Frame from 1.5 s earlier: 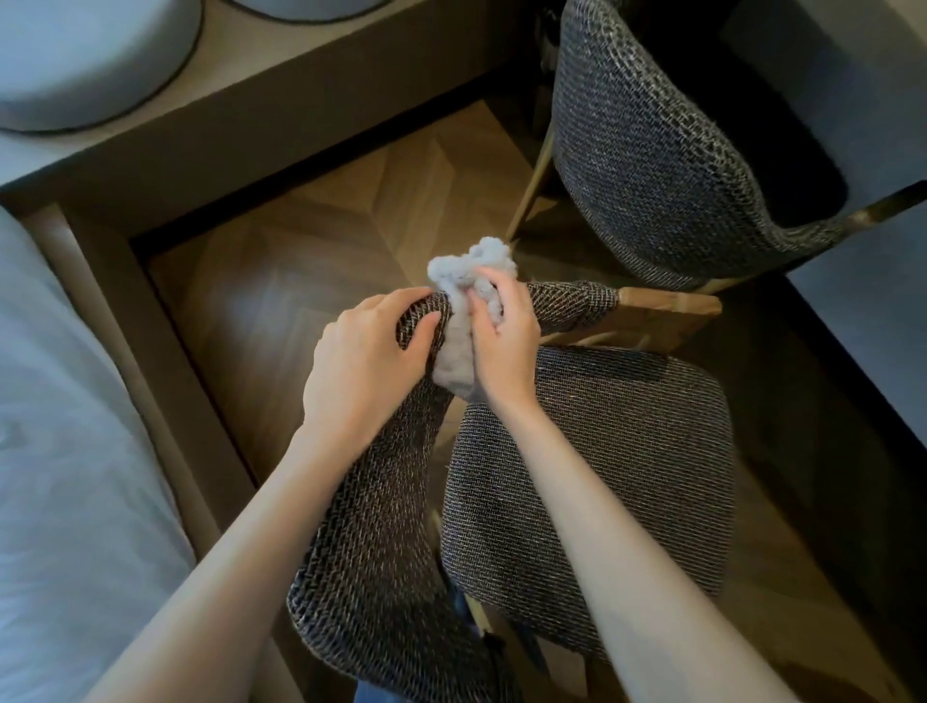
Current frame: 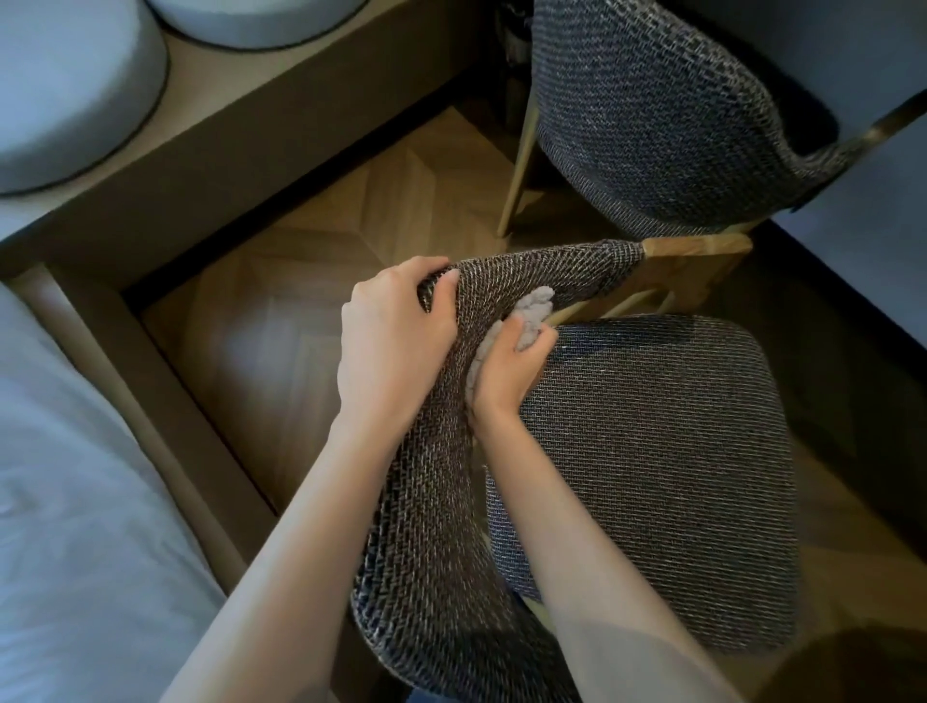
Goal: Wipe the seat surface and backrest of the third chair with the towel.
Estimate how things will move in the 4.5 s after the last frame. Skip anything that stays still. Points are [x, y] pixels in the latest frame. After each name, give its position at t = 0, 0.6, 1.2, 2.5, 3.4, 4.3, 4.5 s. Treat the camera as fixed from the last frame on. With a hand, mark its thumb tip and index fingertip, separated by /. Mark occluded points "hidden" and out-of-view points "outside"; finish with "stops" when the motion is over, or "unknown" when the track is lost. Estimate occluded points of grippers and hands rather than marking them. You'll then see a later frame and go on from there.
light gray fluffy towel: [516, 328] [493, 355] [437, 391] [458, 462] [444, 548] [495, 587] [515, 580]
left hand: [449, 266]/[449, 252] [424, 315]/[414, 271] [393, 354]/[391, 296] [387, 466]/[340, 402] [383, 513]/[345, 455] [395, 548]/[329, 508] [399, 548]/[334, 507]
right hand: [518, 316]/[516, 326] [482, 359]/[487, 356] [424, 398]/[430, 392] [452, 461]/[446, 461] [436, 567]/[439, 542] [483, 592]/[481, 584] [512, 581]/[513, 592]

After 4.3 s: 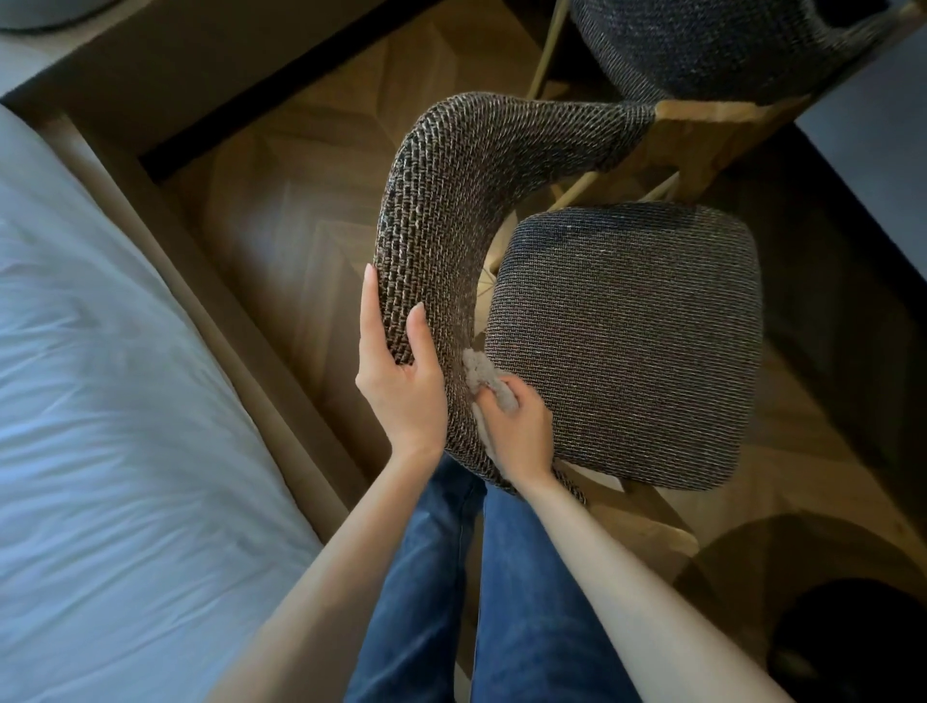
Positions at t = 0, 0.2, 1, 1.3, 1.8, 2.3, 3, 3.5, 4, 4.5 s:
light gray fluffy towel: [487, 386] [503, 396] [598, 448] [618, 455] [562, 343] [418, 317] [534, 452] [570, 483] [830, 558] outside
woven gray chair with wooden arms: [562, 326] [562, 326] [562, 326] [562, 326] [562, 326] [581, 315] [636, 351] [650, 360] [767, 372] [874, 370]
left hand: [413, 307]/[363, 271] [416, 308]/[367, 272] [422, 314]/[370, 261] [394, 322]/[360, 256] [419, 251]/[456, 229] [384, 206]/[443, 206] [462, 338]/[513, 317] [499, 341]/[564, 311] [716, 430]/[754, 382] [896, 462]/outside
right hand: [477, 385]/[475, 386] [500, 396]/[500, 406] [590, 419]/[588, 415] [612, 420]/[609, 397] [574, 301]/[596, 283] [332, 283]/[440, 301] [474, 453]/[549, 442] [496, 424]/[557, 427] [734, 507]/[791, 509] [920, 530]/outside

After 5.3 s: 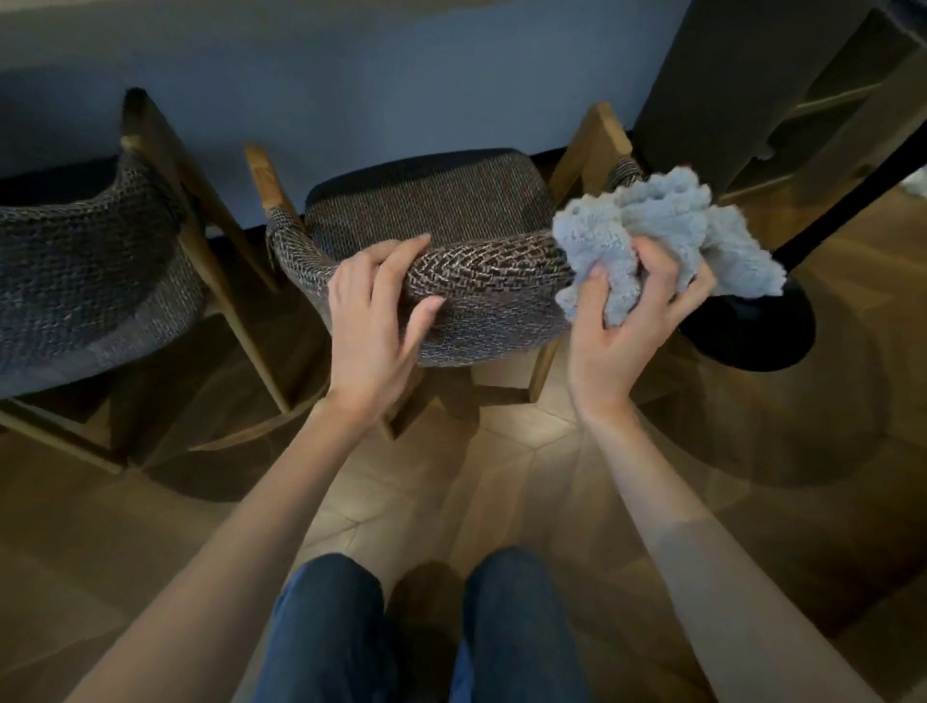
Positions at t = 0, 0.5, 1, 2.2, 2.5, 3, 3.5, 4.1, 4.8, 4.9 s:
light gray fluffy towel: [659, 244] [594, 313] [573, 297] [536, 343] [535, 315] [524, 345] [481, 352] [450, 348] [407, 353] [412, 348]
left hand: [434, 284]/[416, 235] [413, 291]/[384, 238] [417, 292]/[388, 243] [412, 358]/[371, 313] [410, 367]/[381, 330] [396, 375]/[379, 327] [373, 378]/[368, 329] [345, 370]/[344, 319] [340, 372]/[314, 327] [349, 362]/[323, 329]
right hand: [599, 261]/[636, 243] [542, 318]/[561, 315] [519, 307]/[533, 295] [492, 355]/[498, 329] [480, 338]/[482, 322] [470, 359]/[492, 321] [446, 371]/[442, 361] [409, 361]/[409, 353] [393, 382]/[382, 331] [410, 376]/[402, 331]

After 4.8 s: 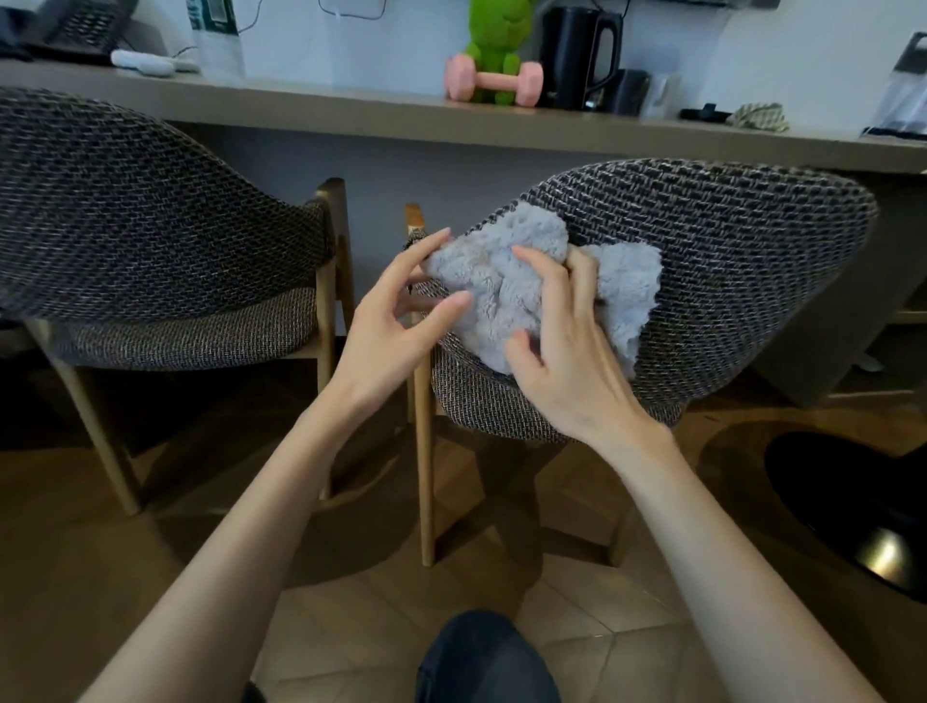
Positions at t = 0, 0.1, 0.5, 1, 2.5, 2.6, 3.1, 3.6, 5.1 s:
light gray fluffy towel: [536, 287] [545, 277] [559, 257] [533, 370] [439, 283] [436, 289] [487, 366] [785, 219] [812, 324]
left hand: [459, 293]/[451, 235] [470, 288]/[458, 242] [506, 299]/[513, 240] [483, 392]/[491, 357] [415, 293]/[403, 265] [415, 301]/[405, 272] [453, 379]/[450, 353] [697, 284]/[700, 226] [642, 336]/[698, 283]
right hand: [510, 326]/[517, 254] [532, 319]/[543, 244] [537, 309]/[552, 254] [555, 394]/[525, 367] [428, 312]/[414, 300] [427, 318]/[417, 307] [499, 396]/[483, 371] [788, 280]/[794, 232] [785, 331]/[845, 298]

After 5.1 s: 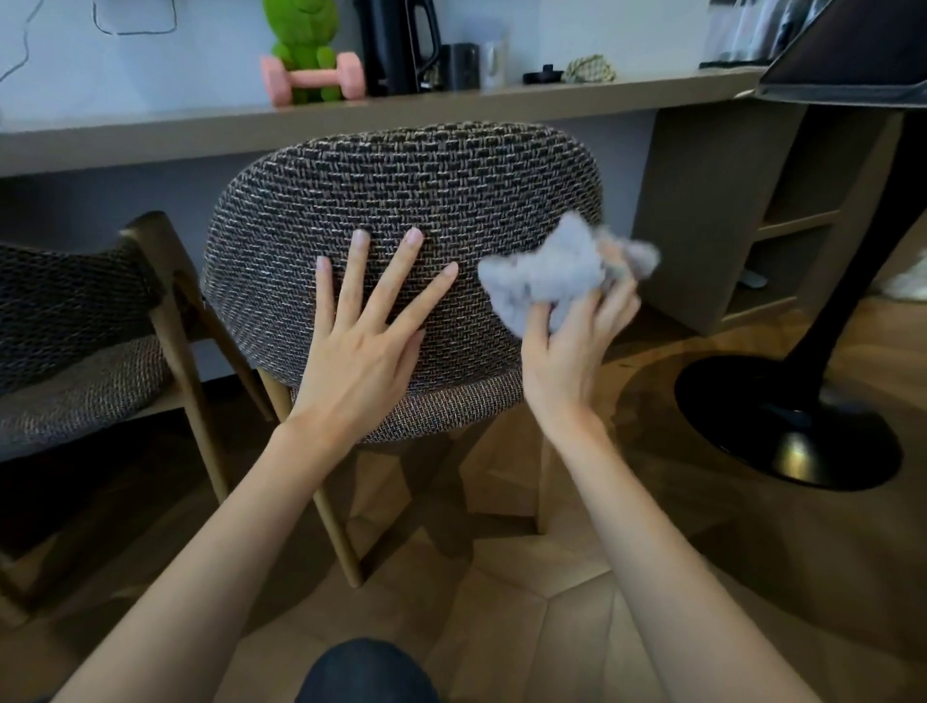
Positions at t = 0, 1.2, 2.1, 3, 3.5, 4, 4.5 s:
light gray fluffy towel: [559, 272] [560, 230] [601, 233] [611, 257] [529, 308] [513, 341] [479, 417]
left hand: [413, 319]/[438, 256] [413, 324]/[445, 257] [420, 327]/[451, 259] [421, 326]/[457, 257] [420, 329]/[454, 257] [378, 338]/[401, 264] [346, 423]/[370, 354]
right hand: [541, 285]/[576, 241] [531, 239]/[540, 215] [572, 221]/[589, 208] [610, 244]/[598, 244] [483, 297]/[476, 287] [464, 342]/[455, 312] [450, 418]/[452, 396]

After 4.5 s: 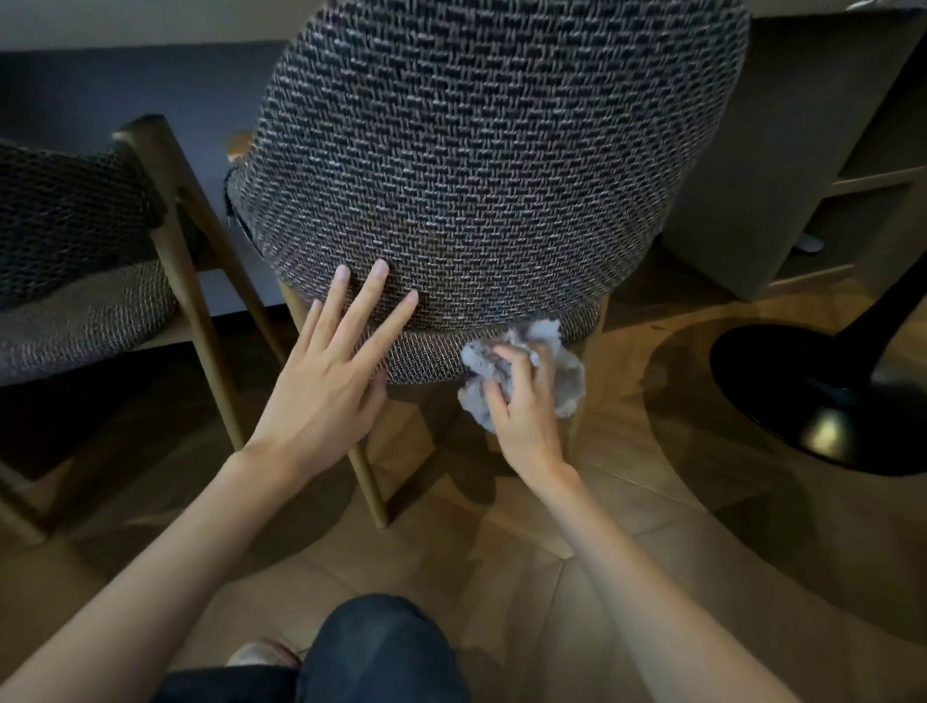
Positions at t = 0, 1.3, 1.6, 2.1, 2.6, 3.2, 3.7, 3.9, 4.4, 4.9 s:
light gray fluffy towel: [521, 374] [475, 389] [481, 372] [388, 348] [511, 351] [478, 406] [362, 472] [342, 478] [305, 473] [326, 438]
left hand: [372, 371]/[405, 292] [352, 424]/[375, 362] [343, 418]/[347, 350] [294, 408]/[294, 351] [360, 411]/[376, 352] [371, 415]/[384, 360] [322, 409]/[324, 419] [308, 404]/[309, 417] [284, 403]/[281, 415] [291, 449]/[298, 439]
right hand: [488, 373]/[492, 348] [458, 402]/[461, 362] [456, 388]/[453, 359] [350, 392]/[339, 379] [501, 384]/[490, 380] [455, 425]/[437, 396] [375, 441]/[385, 424] [383, 420]/[378, 406] [347, 413]/[335, 406] [341, 362]/[343, 352]

